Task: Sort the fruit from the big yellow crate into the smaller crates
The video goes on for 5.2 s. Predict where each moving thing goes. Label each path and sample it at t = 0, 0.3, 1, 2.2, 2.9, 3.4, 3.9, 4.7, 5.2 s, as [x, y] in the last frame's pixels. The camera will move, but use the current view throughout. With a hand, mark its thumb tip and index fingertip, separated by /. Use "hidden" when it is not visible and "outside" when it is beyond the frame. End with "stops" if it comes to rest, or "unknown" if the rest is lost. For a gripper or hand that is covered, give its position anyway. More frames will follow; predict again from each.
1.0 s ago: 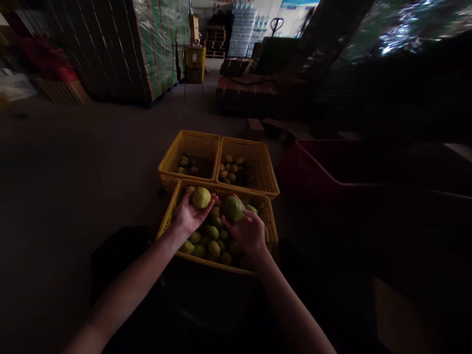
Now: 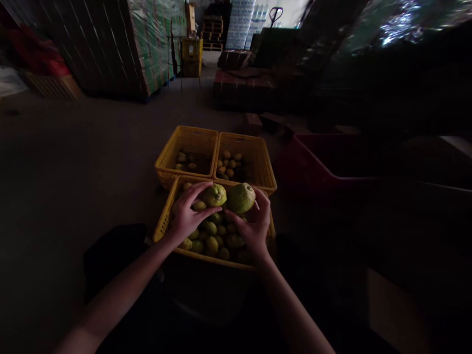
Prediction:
yellow-green lemon: [214, 196] [211, 190] [202, 194] [203, 200] [208, 202] [209, 197] [211, 197] [192, 156] hidden
large green lemon with a brownish patch: [240, 199] [237, 196] [225, 198] [225, 206] [253, 216] [244, 209] [241, 207] [254, 210] hidden
left hand: [219, 210]/[211, 184] [209, 195]/[203, 182] [204, 192]/[202, 191] [202, 191]/[203, 186] [206, 188]/[214, 185] [206, 187]/[215, 180] [208, 187]/[217, 178] [178, 176]/[185, 182] [177, 240]/[176, 232]
right hand: [227, 213]/[252, 190] [233, 213]/[245, 190] [236, 210]/[235, 195] [231, 215]/[229, 200] [262, 200]/[254, 201] [252, 200]/[242, 192] [249, 200]/[244, 191] [256, 205]/[254, 201] unknown

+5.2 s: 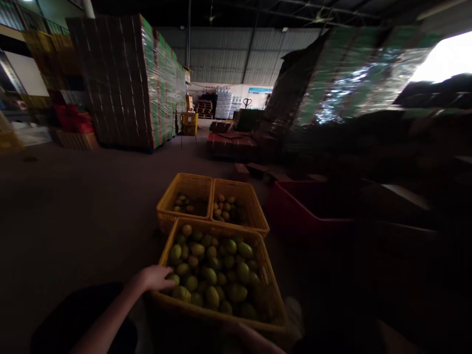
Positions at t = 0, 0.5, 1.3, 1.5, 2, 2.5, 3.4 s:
small green lemon: hidden hidden hidden [198, 265] [178, 263] [163, 244] [212, 239]
large bumpy green lemon: [245, 250] [245, 250] [245, 250] [245, 250] [245, 250] [244, 250] [234, 253]
left hand: [175, 285]/[172, 277] [175, 279]/[173, 268] [173, 272]/[174, 261] [180, 255]/[180, 249] [173, 254]/[178, 252] [158, 236]/[165, 234] [215, 242]/[208, 230]

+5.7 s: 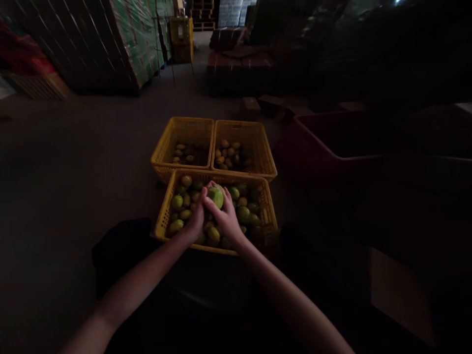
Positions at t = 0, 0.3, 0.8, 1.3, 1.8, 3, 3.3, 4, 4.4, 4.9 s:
small green lemon: [215, 199] [210, 204] [221, 202] [222, 205] [221, 194] [210, 189] [207, 188] [198, 194] [198, 196] [198, 184]
large bumpy green lemon: hidden [201, 187] [196, 201] [195, 203] [196, 194] [205, 202] [199, 212] [216, 201] [217, 205] [224, 192]
left hand: [205, 187]/[213, 184] [188, 178]/[202, 175] [194, 181]/[201, 189] [195, 185]/[200, 190] [191, 176]/[198, 176] [201, 185]/[208, 182] [201, 183]/[209, 182] [192, 177]/[204, 180] [189, 173]/[206, 190] [191, 174]/[201, 172]
right hand: [202, 200]/[209, 186] [196, 211]/[205, 193] [204, 204]/[217, 193] [205, 208]/[217, 195] [216, 192]/[219, 187] [209, 195]/[211, 179] [187, 218]/[200, 190] [201, 209]/[213, 190] [205, 208]/[213, 192] [230, 181]/[229, 177]

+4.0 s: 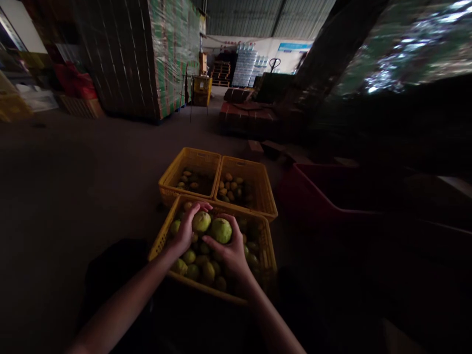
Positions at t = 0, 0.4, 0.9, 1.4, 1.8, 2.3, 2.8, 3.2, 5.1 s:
small green lemon: [201, 222] [202, 224] [202, 213] [201, 218] [198, 239] [195, 223] [195, 218] [194, 218] hidden
large bumpy green lemon: [220, 231] [221, 235] [226, 224] [232, 228] [232, 250] [233, 231] [235, 229] [236, 229] hidden
left hand: [198, 205]/[208, 209] [197, 201]/[210, 219] [197, 202]/[206, 201] [199, 204]/[206, 204] [207, 225]/[205, 239] [197, 206]/[201, 213] [192, 207]/[204, 202] [192, 207]/[203, 203] [172, 240]/[172, 234]
right hand: [202, 238]/[216, 221] [206, 237]/[216, 223] [232, 215]/[231, 211] [239, 213]/[230, 214] [238, 237]/[225, 237] [244, 215]/[227, 214] [246, 215]/[235, 210] [246, 216]/[236, 212] unknown

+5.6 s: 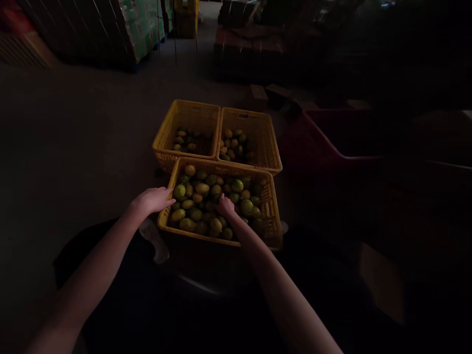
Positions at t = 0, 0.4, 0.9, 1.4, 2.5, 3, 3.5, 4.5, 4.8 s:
smooth green lemon: hidden [213, 183] [190, 182] [199, 186] [235, 173] [217, 184] [213, 181] [218, 203] [253, 181]
large bumpy green lemon: hidden hidden hidden hidden [260, 180] [246, 189] [254, 194] [216, 179] [206, 175]
left hand: [177, 203]/[175, 196] [193, 182]/[207, 183] [184, 170]/[192, 168] [194, 172]/[210, 179] [242, 191]/[236, 161] [218, 166]/[227, 184] [212, 169]/[226, 173] unknown
right hand: [212, 205]/[218, 198] [211, 184]/[216, 179] [241, 205]/[250, 200] unknown

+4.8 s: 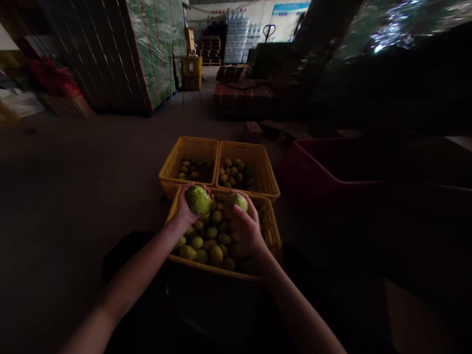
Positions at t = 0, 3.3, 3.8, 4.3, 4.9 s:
smooth green lemon: [236, 205] [239, 220] [236, 224] [235, 227] [237, 228]
large bumpy green lemon: [198, 200] [212, 215] [213, 225] stops
left hand: [195, 182]/[204, 188] [209, 202]/[218, 199] [219, 202]/[226, 210] [218, 202]/[229, 209] [220, 204]/[230, 213]
right hand: [234, 205]/[230, 194] [244, 212]/[239, 210] [234, 211]/[232, 214] stops

